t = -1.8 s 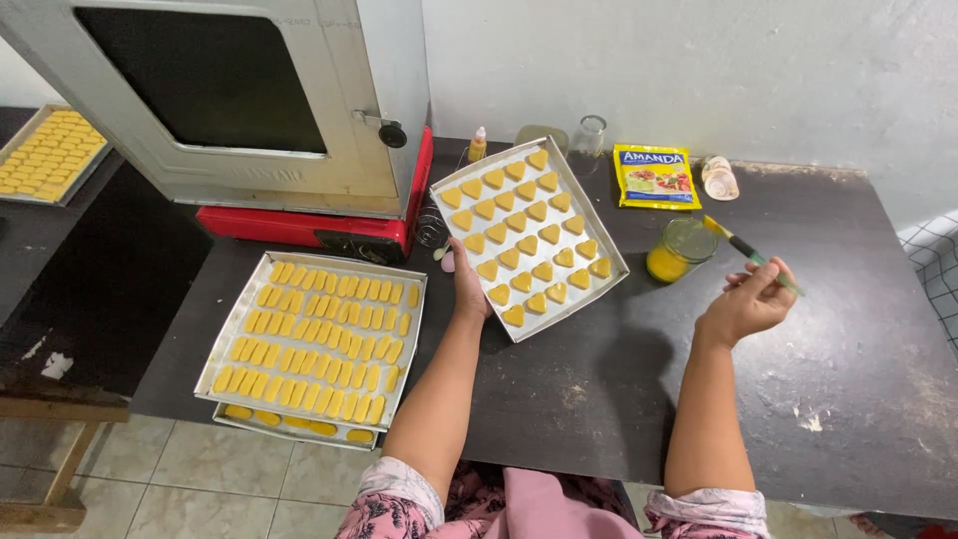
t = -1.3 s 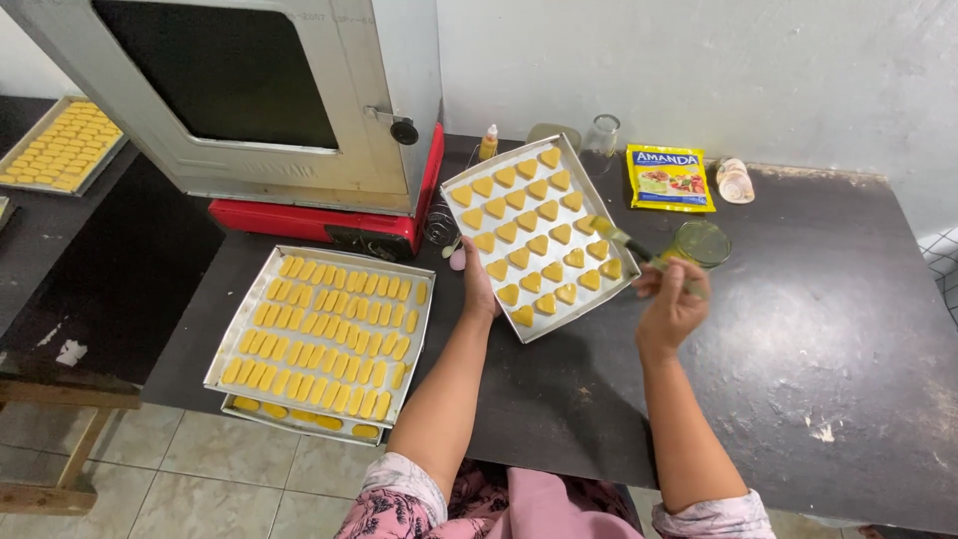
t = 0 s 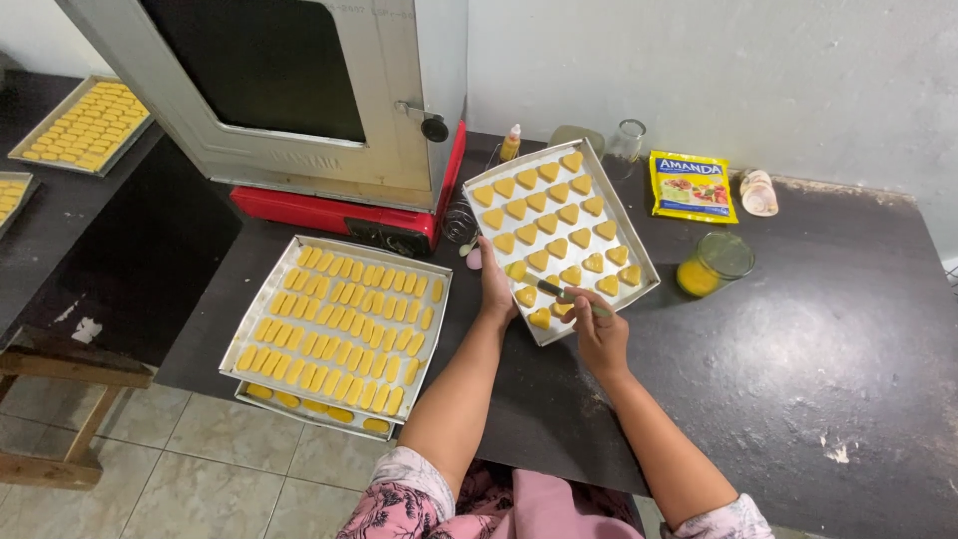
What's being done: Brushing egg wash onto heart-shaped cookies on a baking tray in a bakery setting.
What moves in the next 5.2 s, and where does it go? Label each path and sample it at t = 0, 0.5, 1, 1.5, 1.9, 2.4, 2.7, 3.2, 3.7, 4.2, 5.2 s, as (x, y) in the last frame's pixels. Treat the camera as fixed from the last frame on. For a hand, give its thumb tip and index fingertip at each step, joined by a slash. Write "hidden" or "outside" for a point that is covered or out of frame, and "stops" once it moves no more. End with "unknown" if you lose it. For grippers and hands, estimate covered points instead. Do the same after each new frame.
green-handled pastry brush: (564, 295) (574, 296) (568, 292) (573, 293) (578, 291) (544, 305) (538, 313) (552, 308) (539, 310) (551, 315) (551, 315)
right hand: (582, 298)/(567, 289) (598, 295)/(579, 292) (583, 298)/(570, 285) (594, 294)/(578, 289) (593, 300)/(586, 282) (548, 322)/(543, 304) (543, 330)/(536, 314) (562, 326)/(551, 310) (545, 325)/(538, 310) (560, 327)/(549, 314) (560, 325)/(551, 316)

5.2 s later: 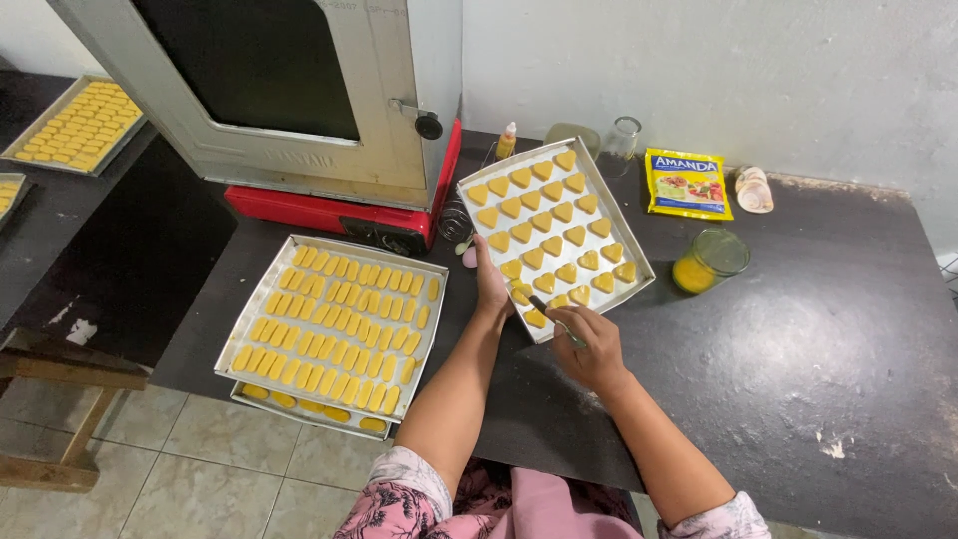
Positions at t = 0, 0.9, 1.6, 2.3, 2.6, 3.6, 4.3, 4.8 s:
green-handled pastry brush: (548, 313) (582, 282) (595, 274) (759, 256) (737, 252) (746, 252) stops
left hand: (474, 229)/(509, 215) (486, 223)/(515, 215) (484, 223)/(513, 216) (475, 219)/(508, 210) (478, 217)/(510, 207) (483, 217)/(515, 208) stops
right hand: (557, 323)/(548, 313) (605, 282)/(590, 279) (616, 284)/(606, 271) (791, 270)/(769, 260) (756, 253)/(743, 255) (762, 254)/(755, 255) (768, 262)/(764, 258) (756, 259)/(753, 254)

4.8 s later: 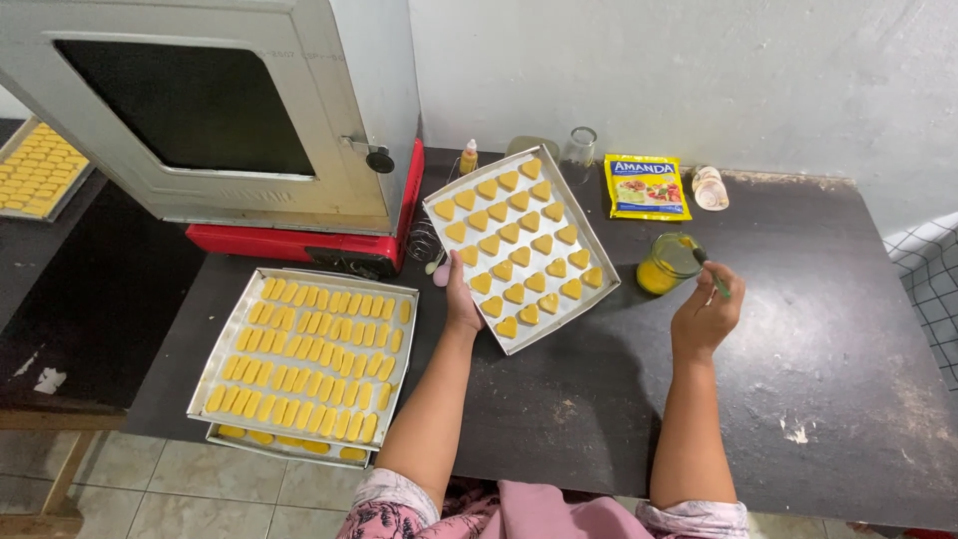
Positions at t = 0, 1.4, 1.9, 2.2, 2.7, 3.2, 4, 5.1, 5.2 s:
green-handled pastry brush: (705, 262) (562, 286) (573, 284) (560, 285) (563, 289) (574, 283) (582, 280) (566, 290) (571, 290)
right hand: (710, 271)/(707, 265) (583, 288)/(568, 280) (599, 285)/(583, 279) (582, 290)/(569, 280) (583, 288)/(571, 284) (598, 283)/(582, 278) (601, 287)/(591, 276) (581, 297)/(571, 289) (588, 295)/(578, 288)

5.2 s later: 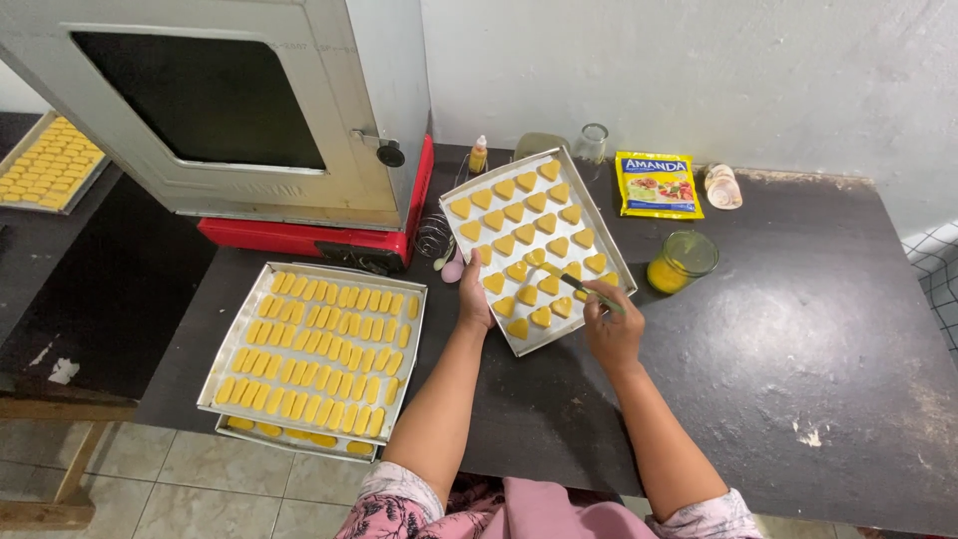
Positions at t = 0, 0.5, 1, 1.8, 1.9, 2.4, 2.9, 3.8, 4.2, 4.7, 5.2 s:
green-handled pastry brush: (579, 287) (566, 286) (577, 289) (584, 280) (589, 279) (602, 270) (564, 287) (568, 286) (565, 296) (568, 284) (564, 297)
right hand: (597, 293)/(586, 286) (574, 294)/(566, 280) (591, 293)/(581, 287) (602, 281)/(593, 275) (608, 278)/(598, 275) (618, 278)/(609, 268) (567, 299)/(561, 284) (571, 297)/(566, 280) (573, 302)/(565, 297) (573, 296)/(566, 281) (570, 303)/(562, 298)

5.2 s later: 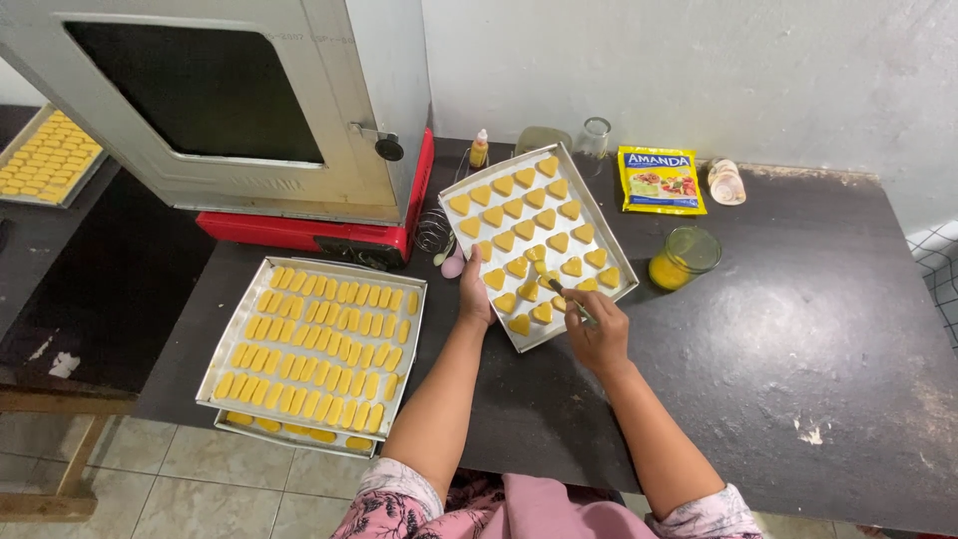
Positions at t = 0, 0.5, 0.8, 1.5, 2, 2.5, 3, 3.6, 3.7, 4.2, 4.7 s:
green-handled pastry brush: (564, 293) (560, 286) (557, 291) (556, 290) (570, 281) (567, 293) (700, 264) (714, 268) (713, 268) (707, 266) (722, 270)
right hand: (571, 300)/(563, 295) (563, 297)/(556, 283) (563, 300)/(556, 291) (561, 301)/(553, 289) (578, 296)/(569, 281) (573, 297)/(565, 294) (716, 280)/(716, 273) (728, 265)/(726, 267) (726, 264)/(723, 267) (715, 259)/(713, 262) (750, 269)/(739, 277)

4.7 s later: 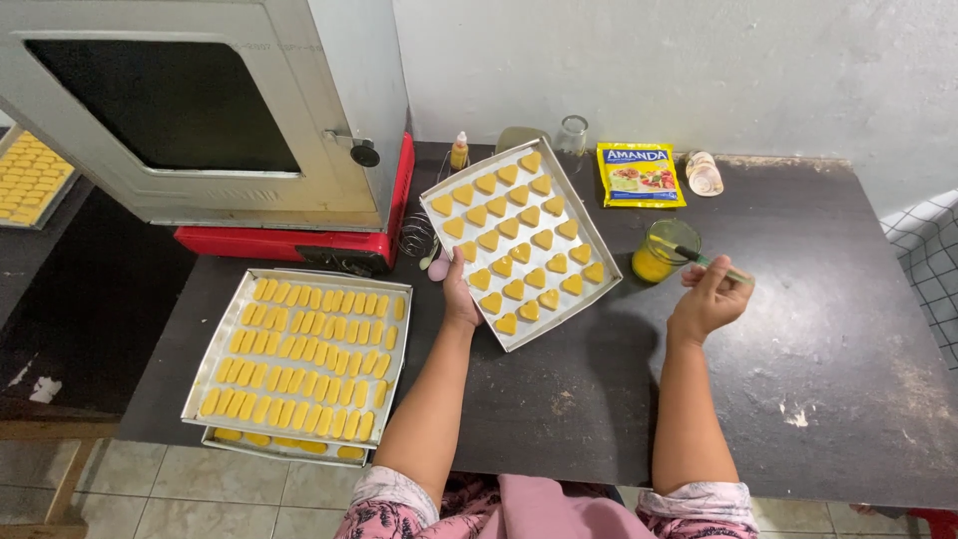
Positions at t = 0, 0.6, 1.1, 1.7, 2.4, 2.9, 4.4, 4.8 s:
green-handled pastry brush: (700, 260) (713, 260) (699, 251) (603, 264) (599, 269) (613, 266) (584, 277) (584, 285)
right hand: (727, 258)/(718, 267) (741, 268)/(728, 264) (716, 258)/(714, 256) (616, 265)/(612, 260) (611, 269)/(609, 268) (625, 270)/(619, 264) (587, 279)/(580, 272) (588, 286)/(580, 281)

